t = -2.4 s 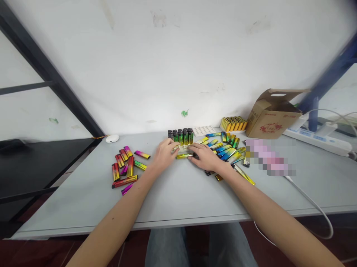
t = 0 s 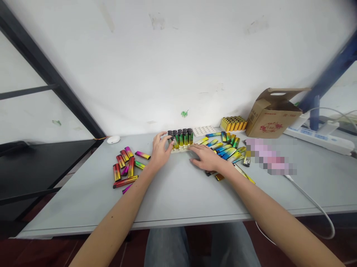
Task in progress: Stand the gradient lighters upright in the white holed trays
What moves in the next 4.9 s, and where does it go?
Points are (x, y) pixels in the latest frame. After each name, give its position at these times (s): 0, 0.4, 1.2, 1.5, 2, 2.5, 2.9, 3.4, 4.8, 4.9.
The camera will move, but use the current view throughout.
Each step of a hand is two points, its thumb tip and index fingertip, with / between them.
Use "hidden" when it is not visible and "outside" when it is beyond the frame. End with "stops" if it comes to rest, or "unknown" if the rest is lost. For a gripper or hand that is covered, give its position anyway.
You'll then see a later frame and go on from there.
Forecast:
grey-gold gradient lighter: hidden hidden (198, 144) (198, 144) (200, 145) (198, 140) (185, 150) (177, 148) (175, 153) (175, 153)
left hand: (173, 142)/(173, 138) (172, 143)/(173, 136) (177, 149)/(180, 144) (185, 159)/(188, 160) (185, 159)/(188, 160) (185, 156)/(187, 150) (190, 155)/(188, 157) (182, 147)/(182, 146) (173, 142)/(177, 150) (174, 142)/(177, 150)
right hand: (192, 160)/(187, 149) (192, 160)/(187, 149) (199, 146)/(197, 138) (199, 145)/(196, 142) (199, 147)/(197, 145) (199, 137)/(196, 135) (188, 147)/(183, 145) (209, 128)/(191, 133) stops

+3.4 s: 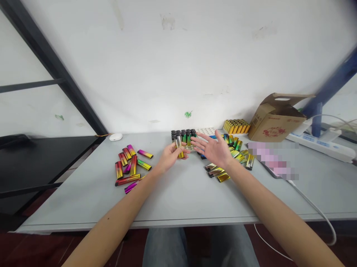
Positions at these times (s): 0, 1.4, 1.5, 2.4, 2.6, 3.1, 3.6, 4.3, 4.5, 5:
grey-gold gradient lighter: (180, 148) (179, 153) (179, 153) (178, 153) (178, 153) (178, 154) (178, 154) (189, 159) (189, 152) (189, 142)
left hand: (186, 147)/(186, 146) (177, 141)/(181, 150) (178, 142)/(181, 150) (177, 144)/(180, 151) (177, 144)/(180, 151) (178, 146)/(181, 151) (179, 146)/(181, 151) (201, 163)/(200, 167) (198, 162)/(198, 160) (176, 145)/(177, 145)
right hand: (214, 129)/(195, 134) (213, 131)/(195, 136) (212, 131)/(195, 136) (211, 132)/(197, 136) (211, 132)/(197, 136) (210, 133)/(197, 136) (210, 133)/(197, 136) (192, 155)/(189, 151) (194, 147)/(193, 143) (192, 141)/(193, 139)

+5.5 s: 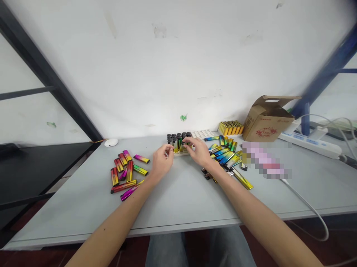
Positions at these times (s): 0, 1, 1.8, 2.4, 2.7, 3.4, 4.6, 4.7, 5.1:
grey-gold gradient lighter: (205, 171) (205, 171) (205, 171) (206, 165) (201, 164) (182, 154) (173, 158) stops
left hand: (173, 150)/(176, 150) (190, 169)/(189, 155) (189, 170)/(188, 153) (190, 171)/(190, 162) (186, 166)/(187, 161) (189, 158)/(187, 161) (172, 147)/(175, 157) (173, 148)/(176, 158) (175, 152)/(177, 158)
right hand: (185, 145)/(181, 141) (210, 145)/(206, 146) (204, 149)/(200, 147) (207, 170)/(203, 166) (201, 168)/(199, 167) (192, 144)/(183, 143) (211, 133)/(192, 137) stops

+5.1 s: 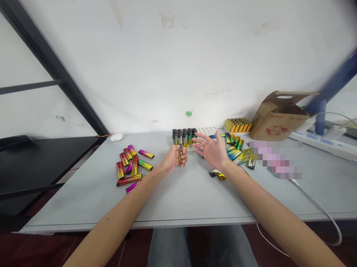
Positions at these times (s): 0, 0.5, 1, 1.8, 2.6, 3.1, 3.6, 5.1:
grey-gold gradient lighter: (180, 155) (181, 156) (182, 154) (187, 157) (192, 142) (190, 139) stops
grey-gold gradient lighter: (216, 173) (216, 173) (216, 173) (216, 173) (216, 173) (216, 173) (216, 173) (182, 151)
left hand: (180, 148)/(182, 154) (181, 148)/(183, 154) (181, 143)/(188, 153) (197, 157)/(198, 160) (189, 153)/(191, 154) (189, 152)/(191, 154) (195, 164)/(198, 157) (185, 142)/(183, 146)
right hand: (216, 130)/(197, 134) (218, 130)/(199, 133) (216, 128)/(198, 133) (189, 152)/(189, 153) (195, 141)/(195, 138) (195, 142)/(191, 136) (204, 139)/(202, 132) (201, 143)/(197, 140)

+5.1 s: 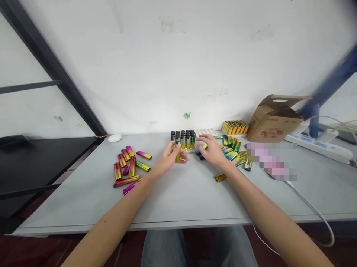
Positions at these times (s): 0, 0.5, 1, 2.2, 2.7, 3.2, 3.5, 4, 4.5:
grey-gold gradient lighter: (178, 152) (175, 152) (179, 154) (178, 158) (180, 157) (179, 158) (180, 157) (184, 158) (193, 142)
left hand: (183, 144)/(181, 147) (174, 141)/(181, 149) (178, 143)/(183, 152) (179, 149)/(180, 156) (180, 149)/(182, 156) (180, 149)/(182, 156) (180, 147)/(183, 156) (193, 160)/(195, 162) (192, 157)/(193, 156)
right hand: (198, 145)/(195, 142) (217, 127)/(201, 133) (212, 129)/(197, 134) (197, 143)/(194, 135) (198, 142)/(196, 135) (198, 142)/(196, 135) (198, 142)/(195, 134) (192, 147)/(187, 145) (197, 140)/(197, 136)

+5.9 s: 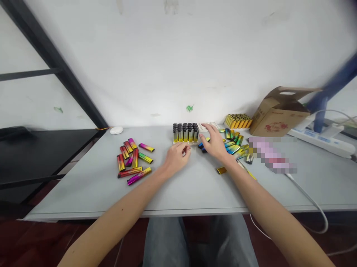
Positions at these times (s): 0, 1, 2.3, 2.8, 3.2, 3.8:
blue-gold gradient lighter: (202, 145) (202, 145) (200, 147) (197, 144) (189, 140) (179, 144)
left hand: (187, 151)/(190, 151) (176, 148)/(174, 145) (175, 149)/(171, 149) (175, 143)/(172, 138) (187, 144)/(190, 145) (179, 136)/(183, 142)
right hand: (200, 136)/(200, 126) (202, 139)/(201, 131) (201, 145)/(198, 143) (198, 146)/(198, 144) (191, 142)/(191, 135) (207, 132)/(206, 129)

